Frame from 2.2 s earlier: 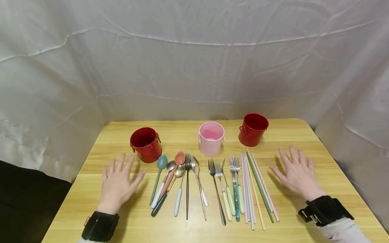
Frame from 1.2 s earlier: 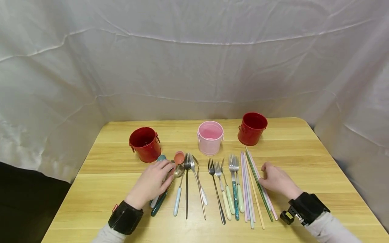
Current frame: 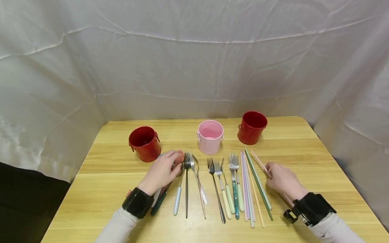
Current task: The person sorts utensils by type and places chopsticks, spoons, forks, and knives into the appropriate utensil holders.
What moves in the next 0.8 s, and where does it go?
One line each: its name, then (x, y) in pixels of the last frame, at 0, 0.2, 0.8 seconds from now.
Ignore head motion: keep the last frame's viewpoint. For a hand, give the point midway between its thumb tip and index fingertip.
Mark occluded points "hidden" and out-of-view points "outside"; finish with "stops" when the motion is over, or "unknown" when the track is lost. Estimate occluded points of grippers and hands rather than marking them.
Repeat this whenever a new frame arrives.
pink chopstick: (270, 177) (271, 171) (256, 136)
left hand: (184, 160) (187, 152) (199, 135)
right hand: (269, 176) (267, 166) (255, 136)

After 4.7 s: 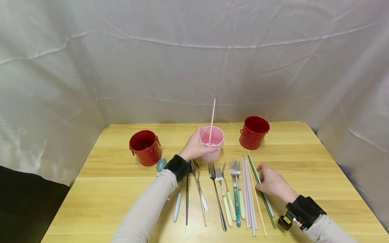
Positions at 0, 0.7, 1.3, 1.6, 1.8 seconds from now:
pale mint chopstick: (261, 184) (261, 184) (262, 178) (256, 170) (254, 167)
right hand: (258, 178) (260, 180) (258, 175) (253, 169) (252, 164)

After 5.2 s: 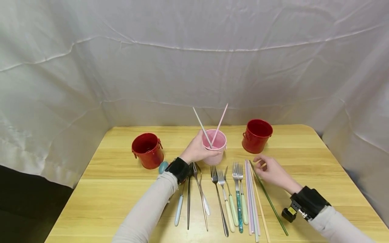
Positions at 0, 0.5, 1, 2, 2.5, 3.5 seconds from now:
dark green chopstick: (269, 198) (269, 198) (268, 197) (274, 187) (269, 182) (246, 142)
right hand: (256, 166) (264, 184) (264, 188) (269, 184) (263, 175) (243, 138)

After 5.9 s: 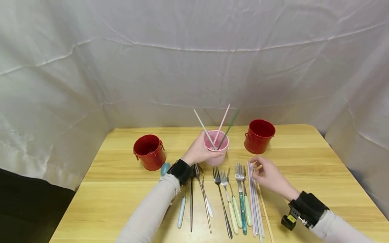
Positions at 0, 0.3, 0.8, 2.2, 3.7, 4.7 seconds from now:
yellow chopstick: (263, 205) (263, 205) (264, 206) (271, 200) (272, 193) (252, 146)
right hand: (253, 169) (257, 178) (259, 189) (266, 190) (266, 182) (251, 140)

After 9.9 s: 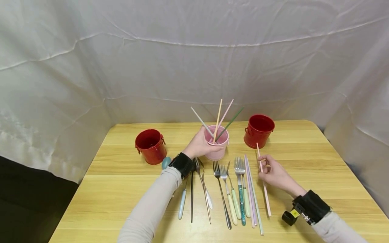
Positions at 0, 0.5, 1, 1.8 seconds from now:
pink chopstick: (264, 180) (260, 171) (254, 161) (240, 127)
right hand: (260, 168) (256, 160) (251, 151) (239, 122)

